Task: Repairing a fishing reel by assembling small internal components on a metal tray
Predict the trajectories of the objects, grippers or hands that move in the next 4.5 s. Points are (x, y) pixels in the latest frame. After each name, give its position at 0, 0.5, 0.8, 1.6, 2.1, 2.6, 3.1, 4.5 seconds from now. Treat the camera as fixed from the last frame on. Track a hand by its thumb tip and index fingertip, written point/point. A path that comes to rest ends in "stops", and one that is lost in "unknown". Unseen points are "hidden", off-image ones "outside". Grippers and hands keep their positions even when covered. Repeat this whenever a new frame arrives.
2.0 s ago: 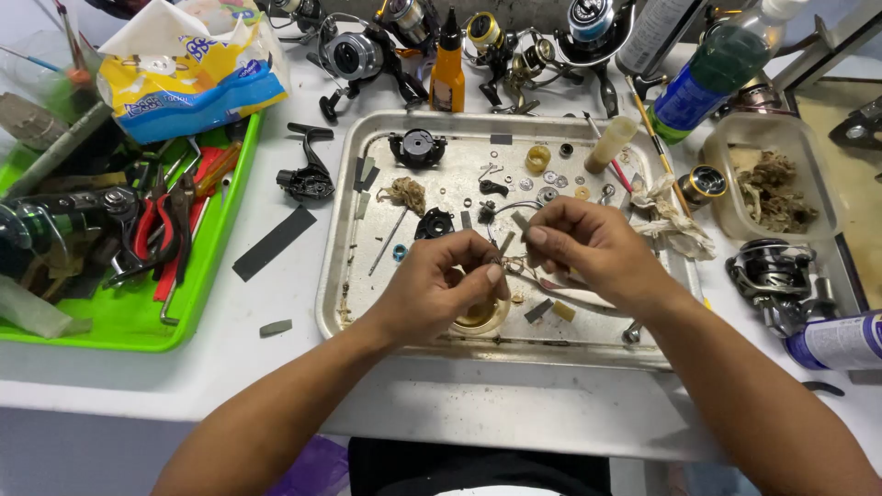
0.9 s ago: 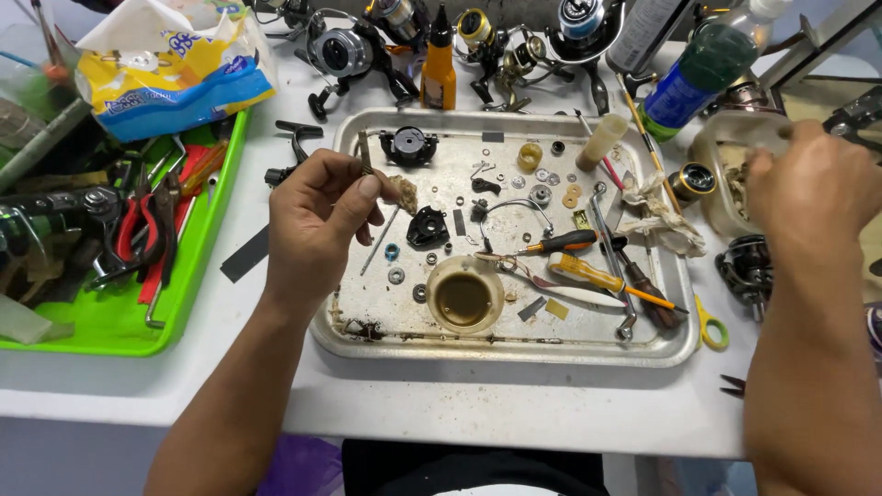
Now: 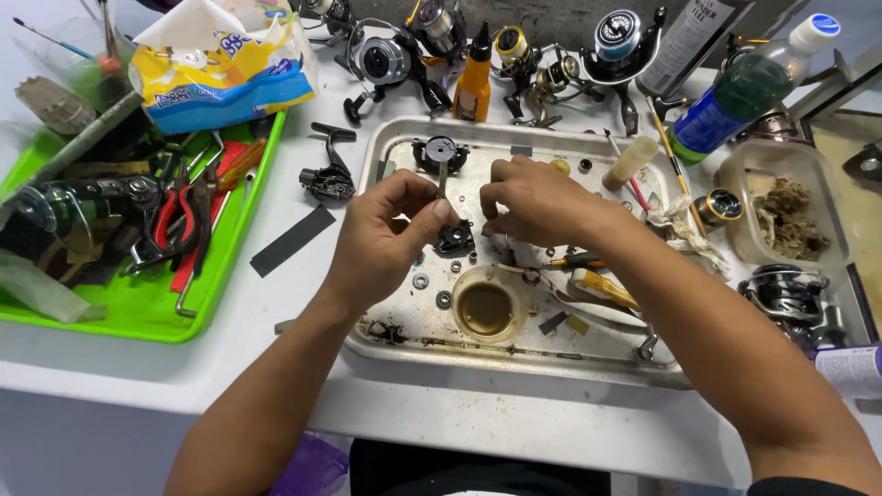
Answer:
small metal gear shaft: (442, 180) (507, 233) (506, 234) (506, 233) (516, 241) (513, 263) (516, 262) hidden
small dark sandpaper strip: (502, 237) (510, 242) (517, 247) (522, 251) (543, 241) (511, 247) (512, 250) (512, 277)
left hand: (447, 203)/(448, 204) (501, 251)/(508, 238) (500, 252)/(506, 243) (499, 255)/(504, 247) (515, 268)/(513, 265) (522, 280)/(515, 275) (519, 278)/(511, 277) (512, 294)/(508, 290)
right hand: (498, 232)/(496, 221) (512, 244)/(509, 234) (534, 244)/(515, 227) (543, 266)/(516, 223) (549, 237)/(550, 224) (519, 252)/(517, 225) (520, 252)/(516, 246) (525, 281)/(519, 290)

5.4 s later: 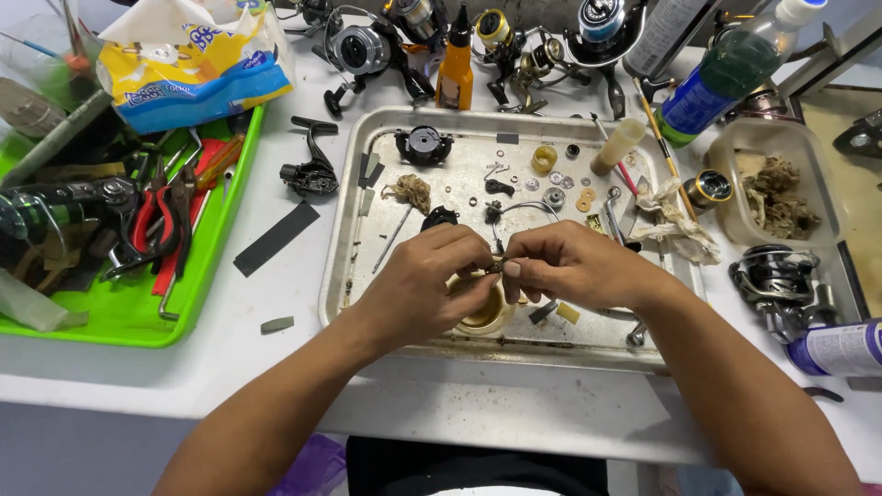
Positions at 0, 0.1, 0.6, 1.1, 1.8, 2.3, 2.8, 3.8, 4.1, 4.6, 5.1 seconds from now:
small dark sandpaper strip: (502, 260) (503, 261) (511, 265) (504, 271) (512, 272) (510, 272) (506, 267) (509, 269) (507, 268) (505, 266) (521, 265)
right hand: (503, 269)/(500, 289) (509, 270)/(503, 293) (519, 270)/(504, 294) (511, 288)/(506, 310) (519, 274)/(501, 291) (516, 280)/(507, 303) (512, 276)/(509, 298) (511, 273)/(513, 297) (512, 275)/(509, 297) (508, 273)/(510, 299) (533, 270)/(518, 279)

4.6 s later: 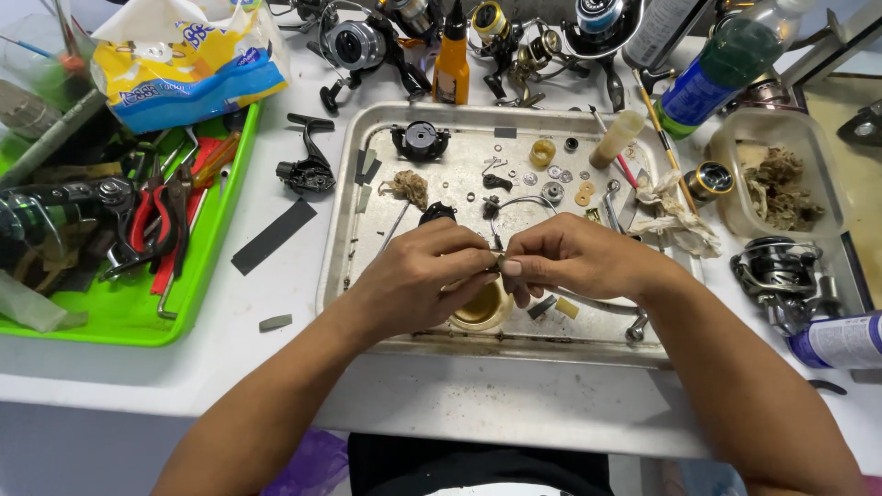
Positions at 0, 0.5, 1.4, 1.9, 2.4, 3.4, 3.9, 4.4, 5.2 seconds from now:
small metal gear shaft: (498, 259) (502, 258) (457, 206) (438, 188) (453, 199) (504, 253) stops
small gray sandpaper strip: (542, 307) (542, 307) (542, 307) hidden hidden hidden hidden hidden (511, 256)
left hand: (487, 274)/(495, 269) (482, 263)/(488, 260) (443, 211)/(438, 231) (423, 191)/(428, 206) (441, 203)/(442, 217) (500, 251)/(505, 281) (500, 255)/(505, 289) (496, 250)/(503, 276) (506, 265)/(514, 268)
right hand: (507, 268)/(508, 293) (531, 265)/(517, 273) (704, 153)/(716, 136) (539, 314)/(537, 298) (550, 317)/(529, 291) (530, 251)/(518, 244) (534, 253)/(518, 250) (521, 260)/(515, 237) (519, 257)/(523, 279)

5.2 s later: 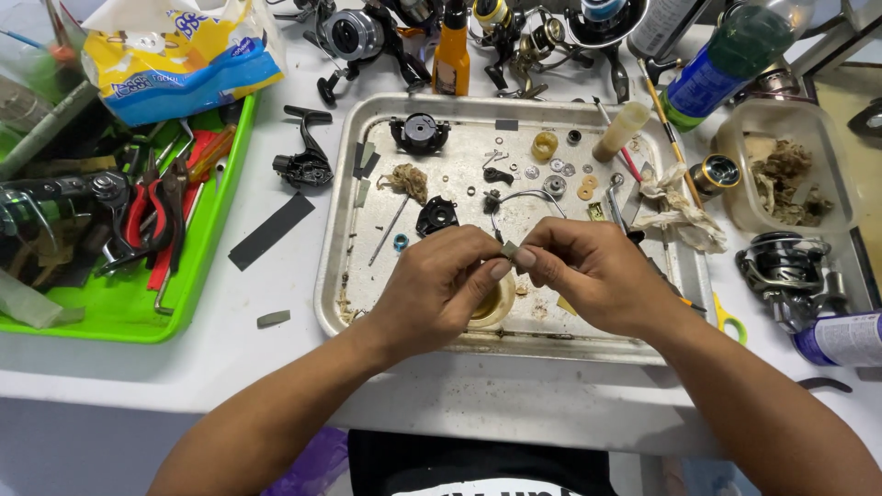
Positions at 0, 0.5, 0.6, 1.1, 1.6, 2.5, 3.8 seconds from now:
small metal gear shaft: (500, 254) (515, 274) (518, 278) (532, 297) (524, 281) (517, 277) (518, 286)
small gray sandpaper strip: (510, 251) (532, 288) (534, 289) (542, 295) (533, 280) (524, 274) (526, 285)
left hand: (504, 260)/(512, 264) (535, 309)/(527, 313) (538, 307)/(526, 313) (532, 302)/(530, 298) (518, 289)/(521, 279) (513, 284)/(519, 280) (515, 291)/(517, 287)
right hand: (518, 252)/(521, 275) (532, 283)/(541, 297) (538, 285)/(548, 299) (546, 289)/(550, 302) (539, 282)/(537, 291) (528, 284)/(534, 302) (530, 291)/(537, 303)

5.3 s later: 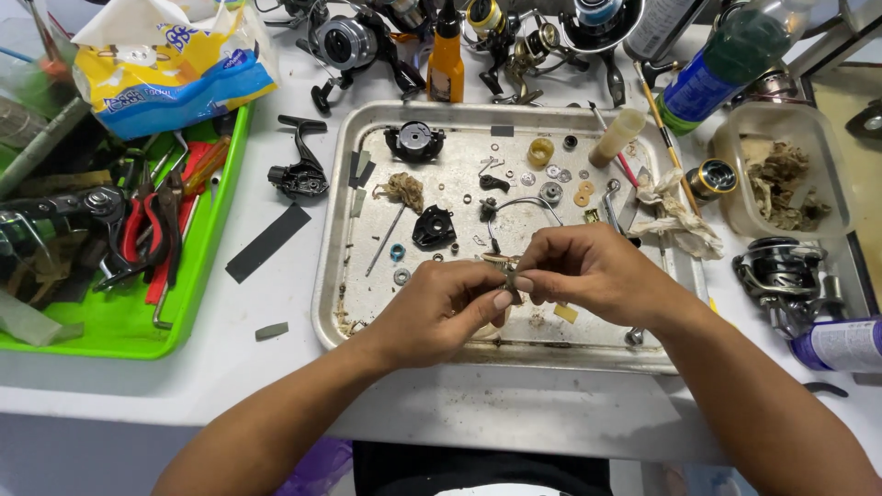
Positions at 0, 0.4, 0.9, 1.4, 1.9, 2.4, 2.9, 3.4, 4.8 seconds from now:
small gray sandpaper strip: (513, 278) (517, 265) (517, 273) (521, 274) (518, 275) (517, 276) (519, 281) (515, 285) (528, 266)
left hand: (506, 296)/(518, 296) (515, 303)/(521, 304) (520, 311)/(520, 312) (518, 312)/(511, 321) (523, 318)/(507, 327) (522, 316)/(508, 325) (522, 318)/(510, 331) (517, 315)/(504, 328) (508, 314)/(493, 337)
right hand: (516, 283)/(519, 283) (526, 272)/(529, 277) (518, 283)/(520, 287) (527, 282)/(535, 291) (523, 281)/(534, 294) (524, 285)/(536, 296) (521, 288)/(535, 299) (518, 293)/(531, 302) (539, 259)/(541, 281)

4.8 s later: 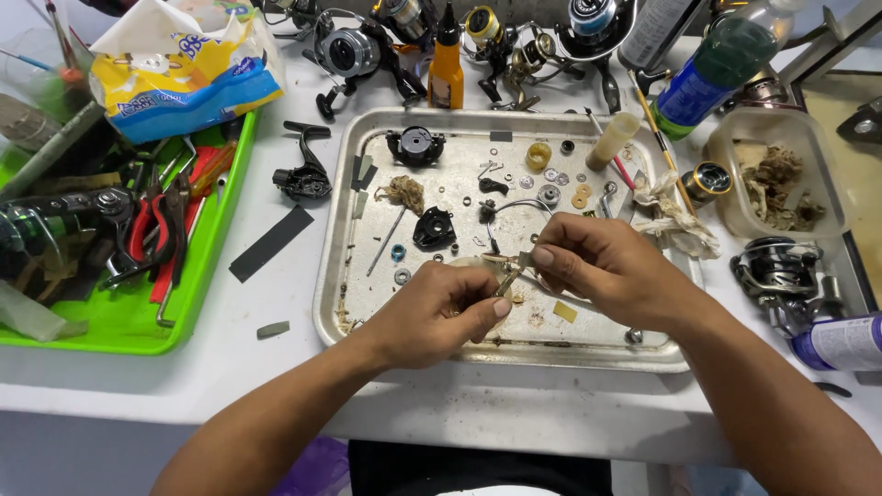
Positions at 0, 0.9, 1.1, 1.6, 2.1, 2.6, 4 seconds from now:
small metal gear shaft: (506, 282) (495, 303) (497, 303) (501, 307) stops
small gray sandpaper strip: (526, 259) (505, 293) stops
right hand: (536, 252)/(539, 274) (518, 302)/(520, 317) (518, 301)/(523, 318) (518, 305)/(528, 322) (519, 304)/(532, 320) (517, 303)/(521, 304) (524, 303)/(529, 306)

